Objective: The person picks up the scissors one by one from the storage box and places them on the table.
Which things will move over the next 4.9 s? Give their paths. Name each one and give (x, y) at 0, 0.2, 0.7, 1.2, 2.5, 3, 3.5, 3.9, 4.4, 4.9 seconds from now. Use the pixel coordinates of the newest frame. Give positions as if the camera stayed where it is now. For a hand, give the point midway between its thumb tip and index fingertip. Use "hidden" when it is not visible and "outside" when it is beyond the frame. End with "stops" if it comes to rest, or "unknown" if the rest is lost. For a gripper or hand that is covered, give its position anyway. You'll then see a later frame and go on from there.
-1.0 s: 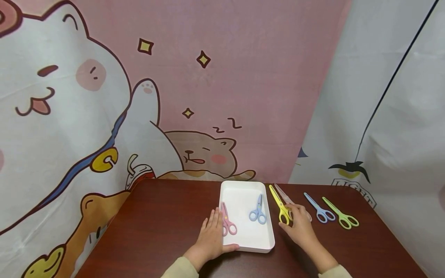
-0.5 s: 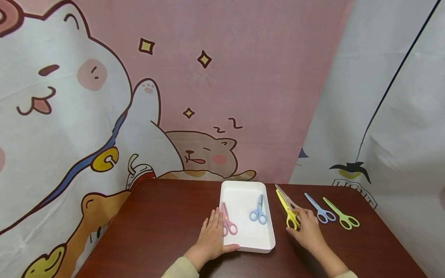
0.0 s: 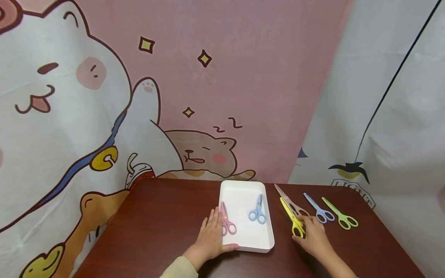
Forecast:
yellow scissors: (292, 218) (294, 221) (297, 228) (298, 231) stops
right hand: (301, 229) (303, 232) (304, 238) (305, 242) (302, 246) (301, 240) (291, 227) (284, 222) (272, 218) (257, 217)

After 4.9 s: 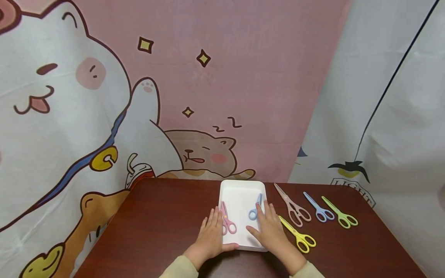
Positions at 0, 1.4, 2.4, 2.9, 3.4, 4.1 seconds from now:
bright pink scissors: (225, 219) (226, 218) (229, 217) (229, 216) (232, 213) (239, 207)
right hand: (257, 216) (231, 225) (235, 226) (235, 225) (239, 224) (245, 217)

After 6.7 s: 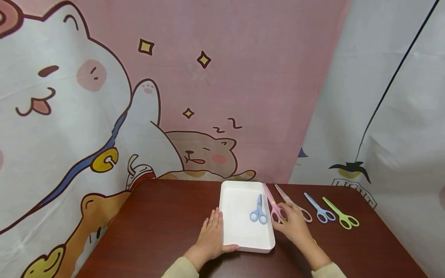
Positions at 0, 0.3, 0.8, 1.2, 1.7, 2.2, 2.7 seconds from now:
bright pink scissors: (274, 205) (279, 206) (286, 206) (293, 209) (300, 208) (307, 210) (313, 211)
right hand: (280, 214) (285, 216) (292, 217) (300, 220) (307, 221) (315, 221) (322, 223)

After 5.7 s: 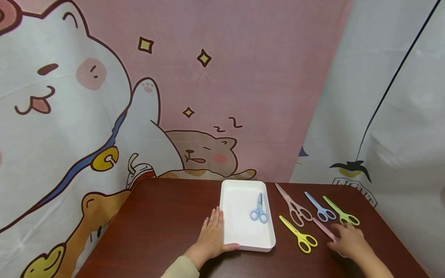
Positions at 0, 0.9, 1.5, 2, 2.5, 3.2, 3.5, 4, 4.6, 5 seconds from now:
light blue scissors: (259, 209) (259, 209) (259, 209) (259, 209) (259, 209) (259, 209) (259, 209) (262, 200) (254, 201) (252, 204)

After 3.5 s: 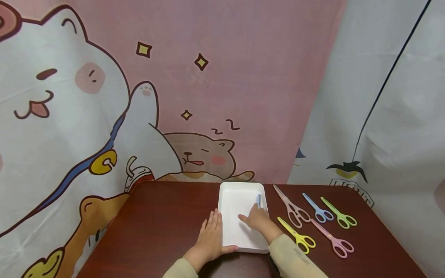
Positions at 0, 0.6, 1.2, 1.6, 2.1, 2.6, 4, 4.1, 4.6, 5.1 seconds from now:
light blue scissors: (259, 202) (259, 201) (251, 202) (249, 205) (245, 206) (245, 198) (249, 194) (250, 195) (254, 197) (260, 197)
right hand: (255, 212) (256, 213) (256, 214) (256, 217) (254, 215) (251, 208) (255, 204) (256, 205) (261, 207) (268, 208)

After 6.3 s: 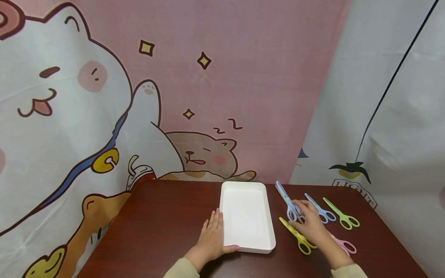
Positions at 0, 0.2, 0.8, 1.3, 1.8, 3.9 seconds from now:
light blue scissors: (289, 202) (292, 203) (304, 206) (313, 207) (322, 209) hidden
right hand: (296, 212) (300, 214) (312, 218) (320, 219) (331, 223) unknown

